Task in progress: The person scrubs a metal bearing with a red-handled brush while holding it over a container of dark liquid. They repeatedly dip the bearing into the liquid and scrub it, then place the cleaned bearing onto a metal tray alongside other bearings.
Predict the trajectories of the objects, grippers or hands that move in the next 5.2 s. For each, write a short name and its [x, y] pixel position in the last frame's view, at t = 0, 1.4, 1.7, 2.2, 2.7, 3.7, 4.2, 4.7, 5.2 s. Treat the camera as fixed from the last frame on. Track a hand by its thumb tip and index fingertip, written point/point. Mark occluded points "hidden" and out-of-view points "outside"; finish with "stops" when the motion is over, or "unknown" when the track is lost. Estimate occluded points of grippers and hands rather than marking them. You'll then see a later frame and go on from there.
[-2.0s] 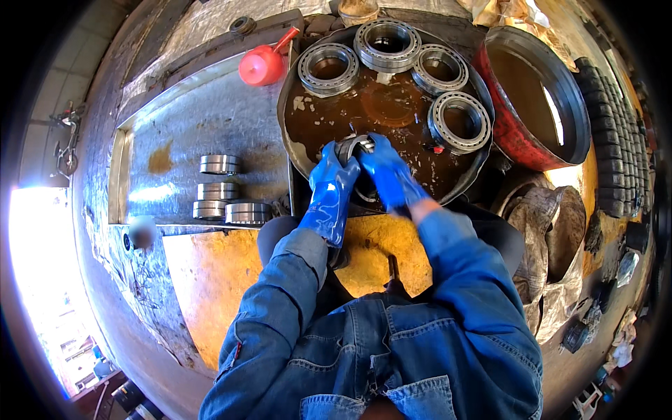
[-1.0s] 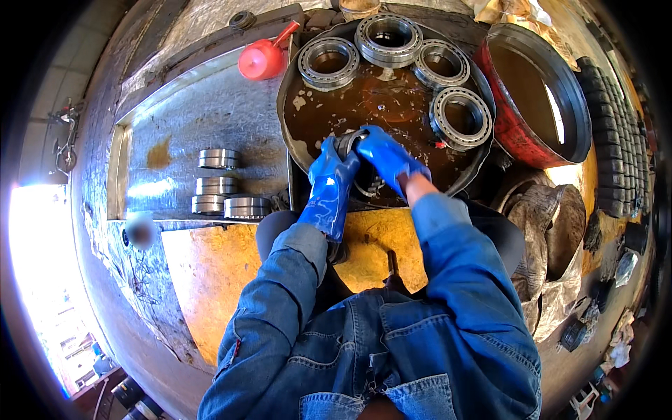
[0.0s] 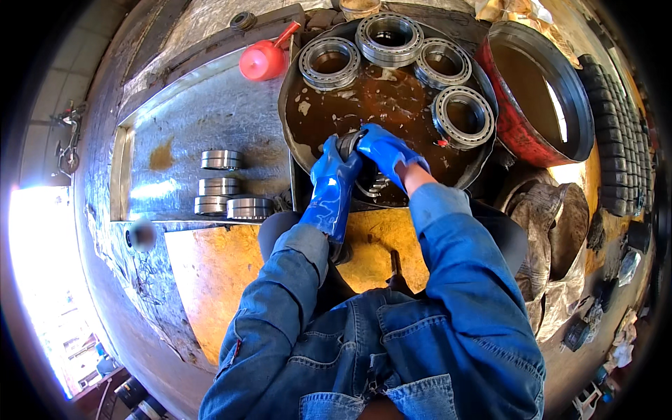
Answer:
red-handled brush: [442, 143] [442, 143] [442, 143] [442, 143] [442, 143] [432, 138] [424, 128] [404, 136] [407, 144]
left hand: [358, 153]/[331, 136] [348, 154]/[327, 139] [345, 156]/[327, 138] [357, 145]/[347, 139] [356, 129]/[363, 135] [373, 162]/[349, 129] [365, 174]/[360, 137] [361, 181]/[360, 151] [371, 168]/[370, 146]
right hand: [353, 143]/[358, 139] [376, 186]/[385, 178] [387, 184]/[388, 181] [362, 173]/[357, 171] [367, 175]/[363, 169] [421, 130]/[419, 126] [432, 107]/[427, 109] [390, 132]/[390, 138] [393, 145]/[399, 152]

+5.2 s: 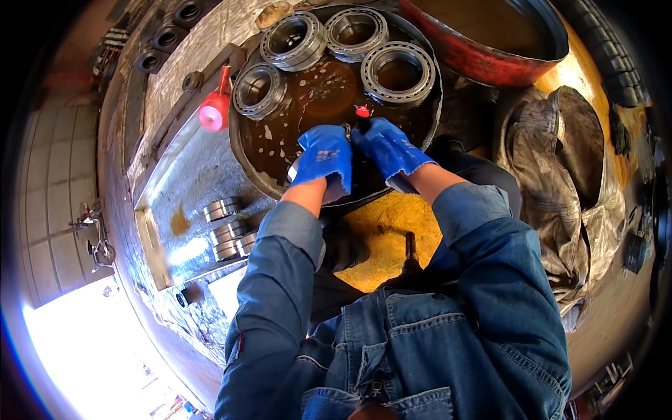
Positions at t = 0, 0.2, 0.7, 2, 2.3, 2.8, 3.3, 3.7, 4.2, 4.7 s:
steel roller bearing: [315, 163] [328, 169] [326, 152] [307, 164] [328, 151] [325, 153] [313, 176] [315, 166] [313, 166] [316, 161]
red-handled brush: [361, 126] [356, 99] [367, 115] [359, 118] [349, 108] [371, 120] [323, 131] [333, 166] [328, 152] [330, 156]
left hand: [341, 164]/[334, 142] [334, 167]/[322, 146] [326, 167]/[319, 146] [338, 149]/[334, 144] [326, 169]/[311, 146] [323, 169]/[315, 140] [308, 163]/[301, 154] [306, 153]/[308, 152] [312, 155]/[303, 154] [320, 150]/[298, 146]
right hand: [352, 132]/[365, 135] [338, 98]/[343, 106] [358, 109]/[363, 122] [351, 122]/[363, 125] [338, 103]/[332, 120] [360, 128]/[363, 127] [318, 119]/[319, 129] [329, 162]/[329, 158] [324, 166]/[325, 162] [326, 167]/[332, 167]

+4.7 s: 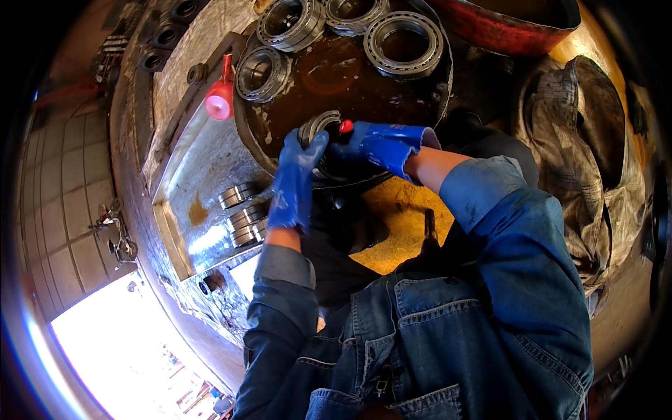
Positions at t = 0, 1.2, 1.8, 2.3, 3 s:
red-handled brush: [339, 136] [348, 157] [340, 149] [360, 63] [352, 54]
left hand: [328, 131]/[307, 129] [328, 117]/[303, 112] [323, 131]/[314, 122] [303, 141]/[307, 115] [319, 133]/[308, 116]
right hand: [336, 148]/[342, 147] [352, 157]/[349, 152] [345, 158]/[345, 148] [342, 65]/[360, 63] [313, 147]/[326, 147]

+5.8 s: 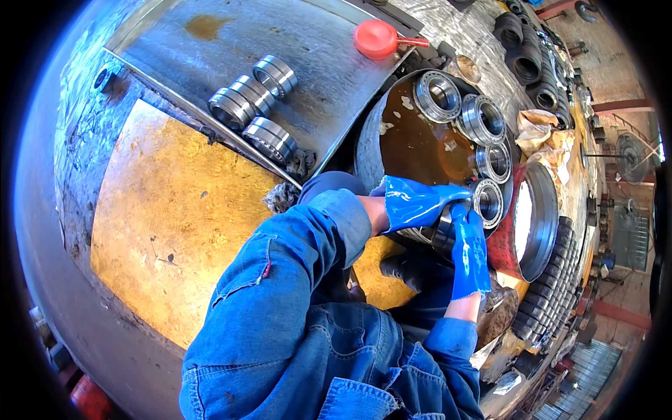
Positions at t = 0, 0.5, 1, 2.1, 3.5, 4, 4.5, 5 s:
steel roller bearing: [445, 223] [447, 223] [446, 220] [449, 221] [446, 220] [446, 220] [450, 215] [397, 90]
left hand: [468, 192]/[473, 203] [461, 192]/[462, 203] [463, 190]/[465, 207] [466, 191]/[469, 204] [469, 187]/[467, 201] [469, 193]/[470, 204] [469, 194]/[478, 203] [412, 86]/[412, 73]

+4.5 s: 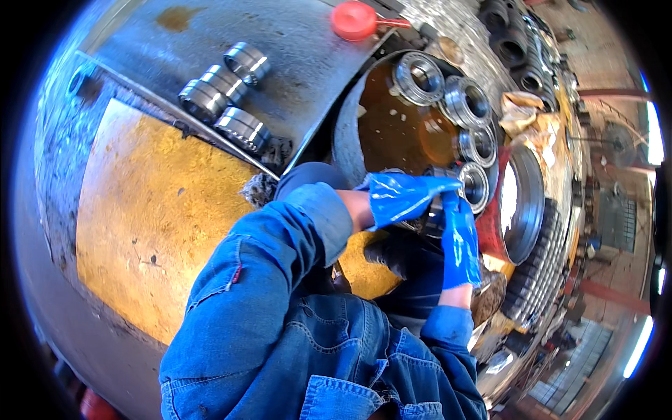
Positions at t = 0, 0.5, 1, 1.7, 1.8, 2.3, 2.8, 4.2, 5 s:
steel roller bearing: [437, 205] [381, 75] [278, 108] [308, 98] stops
steel roller bearing: [439, 141] [439, 141] [439, 141] [439, 141] [439, 141] [439, 141] [433, 137] [410, 169] [394, 166]
left hand: [457, 183]/[467, 191] [396, 69]/[397, 56] [292, 97]/[289, 91] [271, 87]/[274, 90] [287, 72]/[290, 68] [431, 174]/[431, 183] [401, 123]/[390, 124] [423, 166]/[406, 164] [402, 169]/[385, 140]
right hand: [450, 186]/[442, 195] [390, 72]/[395, 84] [283, 114]/[291, 115] [311, 95]/[310, 100] [349, 103]/[335, 95] [436, 180]/[409, 165] [414, 153]/[415, 147] [393, 170]/[386, 162] [365, 168]/[362, 159]

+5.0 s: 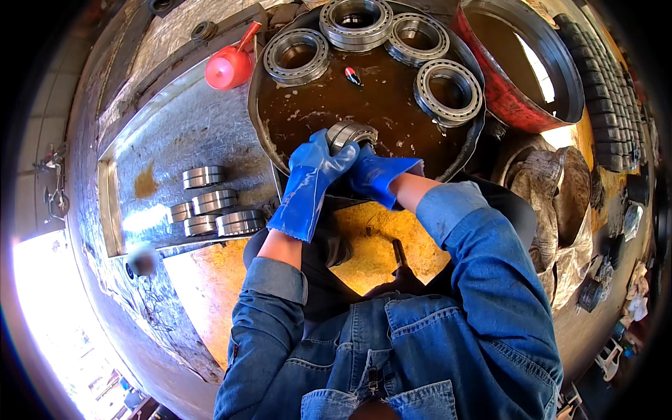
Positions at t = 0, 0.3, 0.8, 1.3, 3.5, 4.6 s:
right hand: [338, 168]/[333, 161] [344, 166]/[332, 161] [347, 168]/[333, 156] [337, 166]/[323, 151] [340, 173]/[335, 165] [343, 163]/[336, 157]

